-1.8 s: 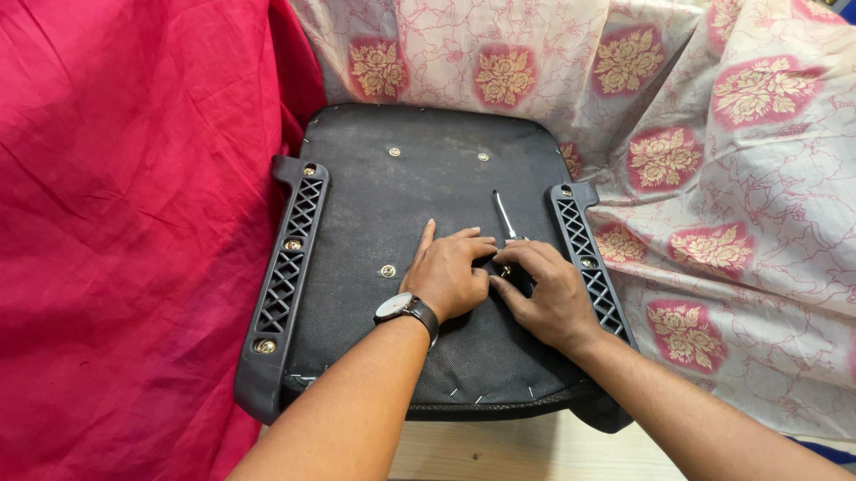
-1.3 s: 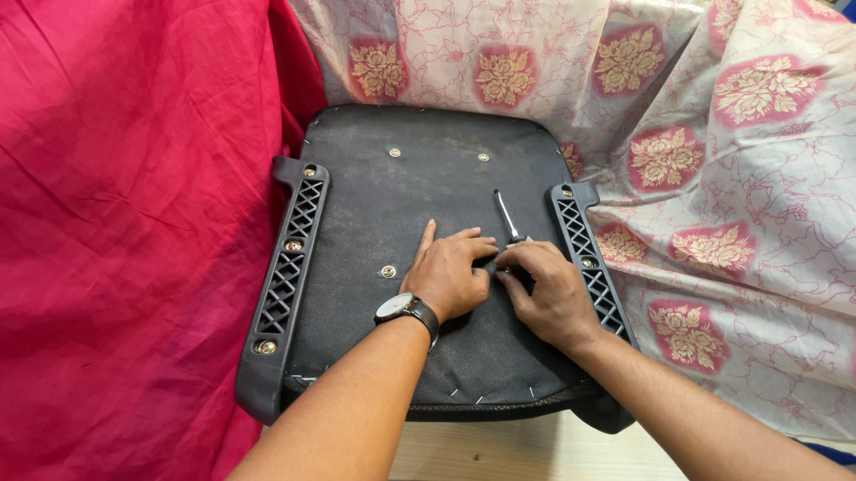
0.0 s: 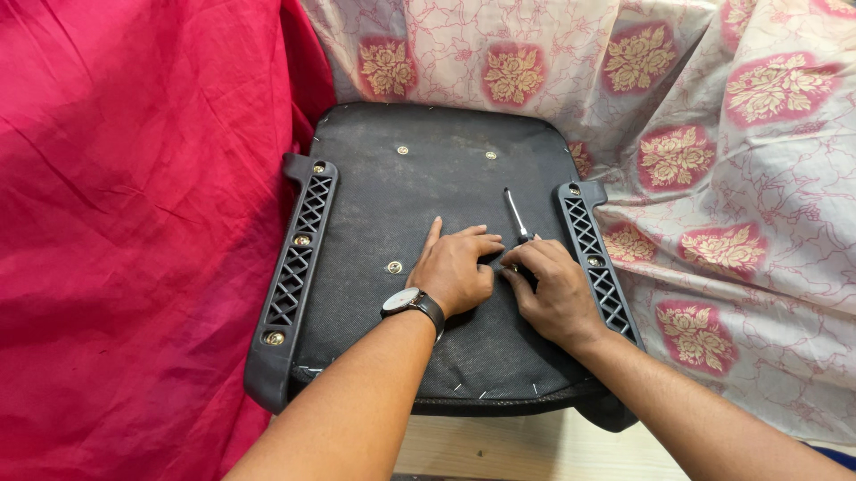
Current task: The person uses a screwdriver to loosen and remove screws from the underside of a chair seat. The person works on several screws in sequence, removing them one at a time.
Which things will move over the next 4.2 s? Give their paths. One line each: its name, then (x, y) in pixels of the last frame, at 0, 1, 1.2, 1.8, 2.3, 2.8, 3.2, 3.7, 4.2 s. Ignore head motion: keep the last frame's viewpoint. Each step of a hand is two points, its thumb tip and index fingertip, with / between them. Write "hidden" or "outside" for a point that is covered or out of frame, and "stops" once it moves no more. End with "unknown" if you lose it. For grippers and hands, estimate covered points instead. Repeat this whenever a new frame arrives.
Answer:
black-handled screwdriver: (523, 235) (518, 233) (515, 235) (508, 242) (508, 242) (508, 242) (508, 242) (508, 241) (500, 222)
left hand: (480, 268)/(499, 248) (479, 268)/(499, 251) (478, 268)/(500, 249) (510, 284)/(525, 230) (530, 283)/(516, 232) (526, 275)/(511, 227) (527, 276)/(512, 223) (492, 261)/(492, 218) (408, 269)/(395, 236)
right hand: (505, 272)/(506, 261) (506, 273)/(504, 262) (509, 271)/(502, 261) (519, 250)/(524, 240) (566, 250)/(570, 248) (625, 331)/(620, 328) (623, 303)/(623, 295) (512, 274)/(520, 235) (513, 230)/(532, 216)

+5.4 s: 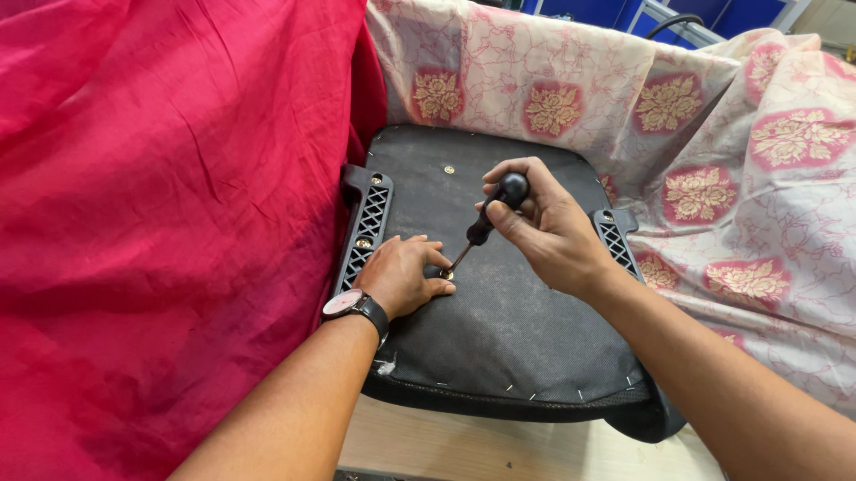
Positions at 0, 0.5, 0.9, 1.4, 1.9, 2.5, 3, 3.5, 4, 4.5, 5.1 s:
black-handled screwdriver: (483, 227) (471, 220) (476, 210) (467, 211) (469, 207) (473, 207) (473, 210) (472, 207) (469, 205) (460, 208) (461, 207)
right hand: (491, 210)/(491, 181) (478, 209)/(475, 169) (486, 183)/(483, 148) (485, 177)/(481, 148) (490, 169)/(479, 138) (488, 165)/(489, 139) (494, 175)/(487, 148) (494, 162)/(484, 137) (486, 162)/(478, 139) (483, 167)/(471, 144) (468, 169)/(467, 145)

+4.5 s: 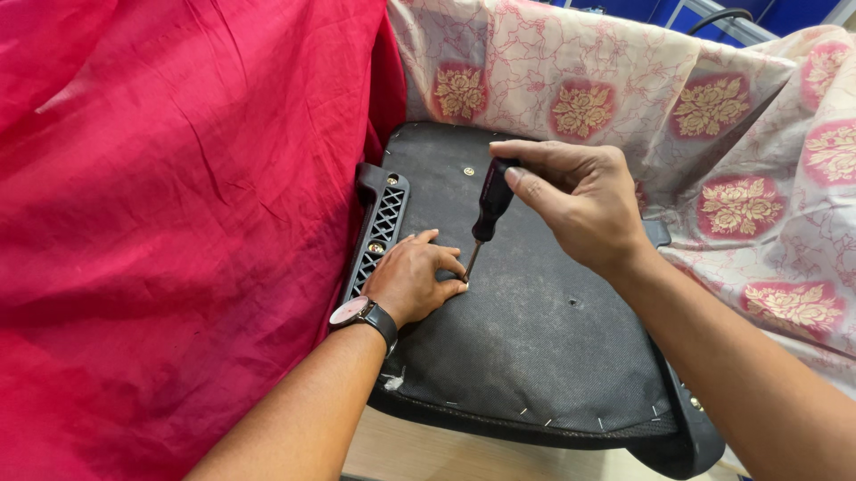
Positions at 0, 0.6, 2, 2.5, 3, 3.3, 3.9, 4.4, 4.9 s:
right hand: (510, 176)/(497, 152) (494, 178)/(494, 152) (498, 175)/(499, 146) (510, 161)/(509, 138) (510, 172)/(509, 147) (510, 172)/(501, 150) (501, 165)/(499, 154) (525, 173)/(522, 141) (507, 171)/(499, 147)

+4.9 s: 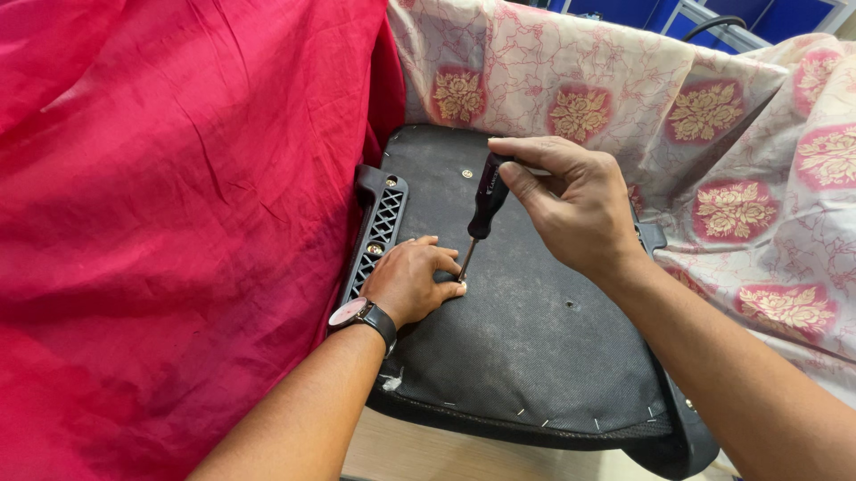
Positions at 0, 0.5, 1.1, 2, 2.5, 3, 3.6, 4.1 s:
right hand: (501, 173)/(493, 150) (494, 191)/(495, 151) (501, 164)/(503, 146) (501, 170)/(499, 153) (500, 174)/(496, 151) (496, 170)/(488, 150) (495, 171)/(495, 136) (511, 172)/(515, 147)

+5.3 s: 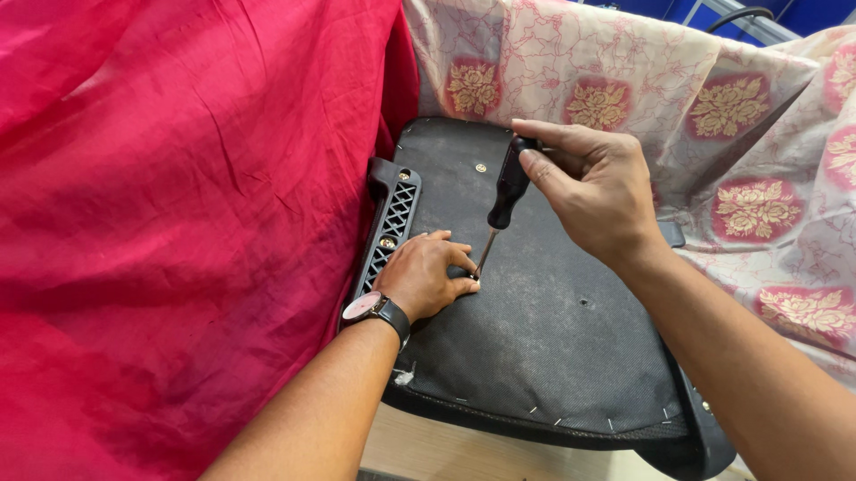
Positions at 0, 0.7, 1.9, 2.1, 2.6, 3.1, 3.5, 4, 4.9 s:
right hand: (520, 158)/(515, 126) (517, 146)/(513, 125) (515, 156)/(514, 137) (511, 161)/(509, 140) (513, 154)/(527, 131) (511, 160)/(506, 137) (512, 155)/(519, 116) (536, 147)/(540, 127) (503, 151)/(513, 127)

